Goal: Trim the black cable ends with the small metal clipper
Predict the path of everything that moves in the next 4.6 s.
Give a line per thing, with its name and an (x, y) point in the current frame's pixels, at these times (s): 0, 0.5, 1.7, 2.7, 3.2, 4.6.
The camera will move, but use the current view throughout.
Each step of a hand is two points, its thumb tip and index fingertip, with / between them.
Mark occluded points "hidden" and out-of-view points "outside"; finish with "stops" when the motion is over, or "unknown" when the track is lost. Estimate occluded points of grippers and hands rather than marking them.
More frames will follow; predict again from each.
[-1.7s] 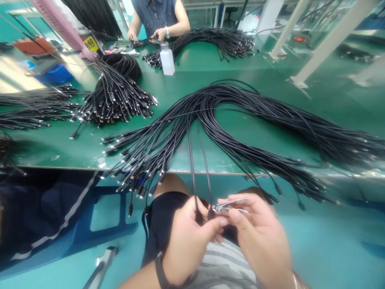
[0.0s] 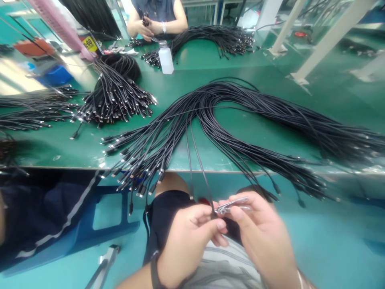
small metal nail clipper: (229, 206) (234, 200) (230, 206) (234, 215) (241, 206) (211, 179)
black cable: (204, 175) (199, 174) (211, 176) (215, 176) (218, 176) hidden
black cable: (190, 165) (190, 165) (190, 165) (190, 165) (190, 165) (193, 154)
left hand: (228, 222)/(226, 229) (223, 211)/(212, 213) (221, 216)/(225, 229) (212, 215)/(224, 234) (218, 215)/(229, 233) (201, 189)/(209, 188)
right hand: (228, 201)/(231, 203) (236, 199)/(235, 198) (228, 201)/(232, 202) (233, 219)/(236, 208) (240, 205)/(241, 203) (213, 177)/(213, 175)

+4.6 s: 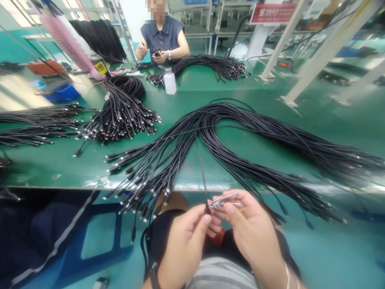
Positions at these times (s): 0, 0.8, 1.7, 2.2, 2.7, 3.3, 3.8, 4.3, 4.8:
small metal nail clipper: (223, 202) (217, 203) (209, 193) (264, 160) (213, 176) (206, 204) (208, 207) (221, 214) (236, 215)
black cable: (203, 175) (194, 175) (196, 171) hidden hidden hidden hidden hidden hidden
bunch of black cables: (171, 169) (171, 169) (171, 169) (173, 156) (178, 159) (179, 169) (192, 193) stops
left hand: (212, 213)/(219, 210) (212, 216)/(197, 221) (211, 217)/(205, 220) (170, 156)/(161, 158) (183, 165)/(176, 163) (189, 172)/(184, 172) (189, 232)/(188, 216) (192, 204)/(196, 209) (195, 261)/(193, 253)
right hand: (225, 201)/(224, 198) (221, 202)/(220, 199) (214, 190)/(210, 190) (256, 157)/(264, 158) (215, 175)/(214, 174) (210, 202)/(206, 200) (214, 204)/(207, 202) (223, 208)/(217, 205) (241, 208)/(234, 204)

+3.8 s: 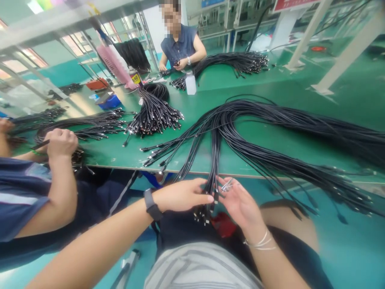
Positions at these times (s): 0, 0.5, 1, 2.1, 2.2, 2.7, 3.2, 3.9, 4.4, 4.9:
small metal nail clipper: (227, 185) (239, 191) (253, 193) (253, 227) (252, 226) (253, 224) (252, 210) (250, 197) (259, 185) (266, 185)
bunch of black cables: (214, 170) (215, 168) (211, 157) stops
black cable: hidden hidden (230, 184) (230, 184) (230, 184) (230, 184) (228, 179) (226, 180) (235, 168) (240, 167)
left hand: (212, 198)/(210, 190) (213, 181)/(217, 187) (217, 227)/(214, 224) (244, 244)/(245, 253) (244, 243)/(244, 251) (242, 236)/(241, 255) (229, 189)/(232, 190) (239, 208)/(241, 214) (247, 198)/(251, 213) (253, 198)/(258, 212)
right hand: (233, 182)/(226, 182) (241, 186)/(236, 185) (258, 187)/(252, 185) (256, 224)/(254, 219) (255, 224)/(253, 220) (259, 229)/(252, 220) (363, 197)/(370, 190) (253, 195)/(251, 194) (259, 183)/(259, 182) (265, 182)/(266, 182)

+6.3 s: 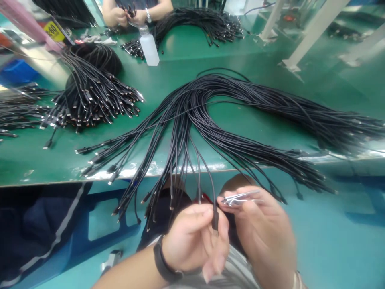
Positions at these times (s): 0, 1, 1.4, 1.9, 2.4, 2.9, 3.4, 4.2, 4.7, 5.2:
small metal nail clipper: (238, 198) (228, 202) (229, 198) (234, 188) (242, 189) (223, 180) (223, 179) (219, 181) (218, 180) (208, 187)
black cable: (211, 178) (202, 177) (204, 177) (200, 172) (204, 166) (204, 163) (204, 163) (197, 164) stops
left hand: (209, 208)/(223, 234) (220, 214)/(209, 227) (223, 215)/(210, 226) (213, 198)/(213, 205) (210, 188)/(215, 194) (218, 190)/(213, 192) (218, 188)/(215, 191) (219, 188)/(201, 191) (219, 188)/(201, 192) (212, 192)/(206, 196)
right hand: (242, 194)/(239, 193) (224, 200)/(228, 197) (226, 193)/(225, 194) (232, 192)/(230, 188) (240, 188)/(241, 183) (226, 176)/(225, 174) (226, 176)/(225, 175) (218, 180)/(218, 178) (218, 178)/(218, 177) (208, 190)/(205, 185)

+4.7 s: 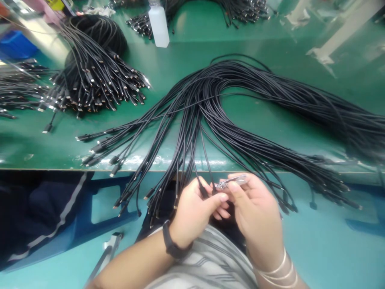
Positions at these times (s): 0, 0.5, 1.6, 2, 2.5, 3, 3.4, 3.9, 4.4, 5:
small metal nail clipper: (230, 182) (219, 191) (230, 182) (229, 182) (237, 180) (230, 185) (227, 186) (231, 185) (256, 168) (233, 204)
black cable: (208, 164) (208, 165) (223, 159) (223, 159) (223, 159) (223, 159) (223, 159) (223, 159) hidden hidden
black cable: (194, 163) (194, 165) (206, 162) (207, 163) (208, 164) (206, 165) (206, 166) (207, 166) (230, 164) hidden
left hand: (231, 192)/(209, 193) (222, 196)/(213, 198) (219, 194)/(220, 214) (219, 194)/(221, 214) (220, 194)/(233, 205) (224, 196)/(211, 205) (223, 196)/(212, 206) (222, 196)/(213, 204) (193, 203)/(179, 213) (202, 214)/(208, 214)
right hand: (230, 181)/(229, 179) (219, 194)/(216, 188) (233, 179)/(232, 177) (230, 179)/(229, 176) (236, 175)/(235, 175) (230, 185)/(232, 182) (226, 185)/(228, 182) (231, 182)/(229, 178) (249, 173)/(250, 170) (232, 205)/(234, 201)

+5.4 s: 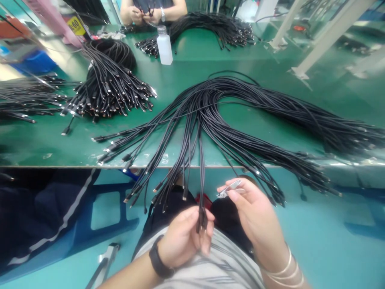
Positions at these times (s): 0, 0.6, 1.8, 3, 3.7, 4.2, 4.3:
small metal nail clipper: (229, 189) (230, 195) (237, 200) (229, 195) (257, 173) (232, 198) (231, 197)
few black cables: (202, 178) (205, 178) (207, 180) (207, 178) (213, 183) stops
left hand: (200, 209)/(211, 218) (218, 212)/(212, 215) (226, 212)/(217, 218) (221, 203)/(218, 215) (229, 221)/(229, 212) (229, 222)/(225, 224) (226, 219)/(222, 222)
right hand: (227, 188)/(227, 184) (229, 194)/(229, 190) (234, 197)/(234, 196) (229, 192)/(229, 190) (249, 180)/(253, 175) (231, 197)/(232, 194) (231, 196)/(233, 193)

